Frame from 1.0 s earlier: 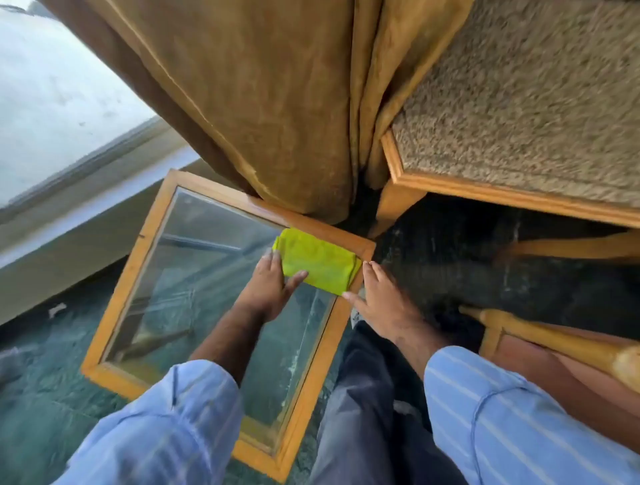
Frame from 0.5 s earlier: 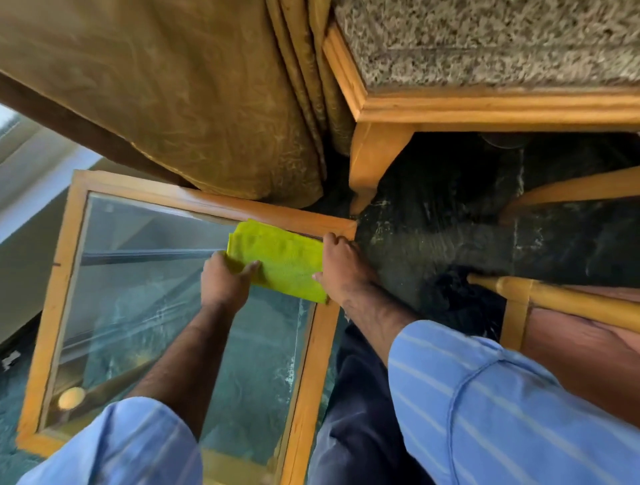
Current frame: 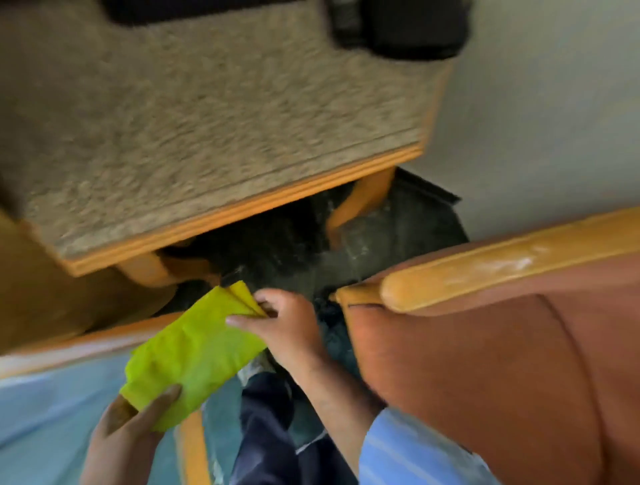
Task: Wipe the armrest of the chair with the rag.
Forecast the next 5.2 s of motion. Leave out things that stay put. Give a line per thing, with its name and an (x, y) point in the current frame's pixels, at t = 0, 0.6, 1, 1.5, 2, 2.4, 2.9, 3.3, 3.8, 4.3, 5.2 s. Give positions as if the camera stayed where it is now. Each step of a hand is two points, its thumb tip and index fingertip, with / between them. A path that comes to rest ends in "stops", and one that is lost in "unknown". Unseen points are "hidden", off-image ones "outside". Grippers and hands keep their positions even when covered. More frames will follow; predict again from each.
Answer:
yellow-green folded rag: (195, 352) (540, 246) (529, 255) (572, 236) (428, 278) (575, 239) (575, 253) outside outside outside outside
left hand: (175, 392)/(176, 359) (501, 262)/(494, 242) (485, 262)/(486, 218) (570, 279)/(590, 231) (439, 308)/(435, 273) (587, 274)/(606, 234) (636, 232)/(605, 210) outside outside outside outside
right hand: (229, 321)/(244, 318) (609, 228)/(616, 212) (596, 240)/(615, 219) outside outside outside (590, 263)/(592, 273) (608, 330)/(593, 330) outside outside outside

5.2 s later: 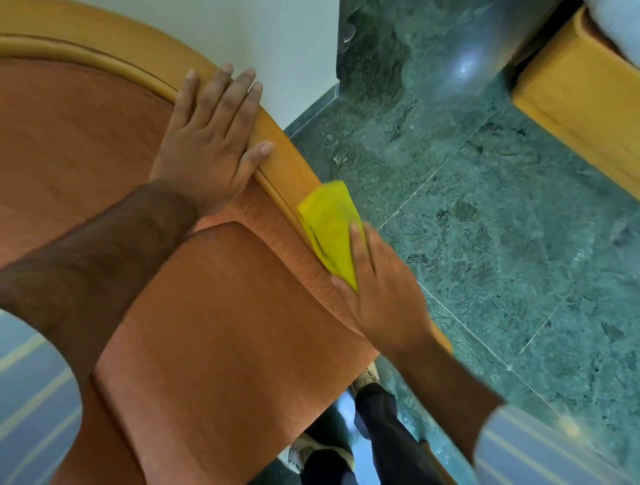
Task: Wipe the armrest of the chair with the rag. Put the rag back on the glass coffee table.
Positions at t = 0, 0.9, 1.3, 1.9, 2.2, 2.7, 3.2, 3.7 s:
yellow-green folded rag: (338, 236) (328, 223) (327, 228) outside outside outside outside outside
left hand: (266, 140)/(250, 80) (263, 146)/(232, 104) (308, 285)/(264, 266) outside outside outside outside outside
right hand: (336, 275)/(361, 227) (350, 192)/(362, 187) (315, 209)/(308, 210) outside outside outside outside outside

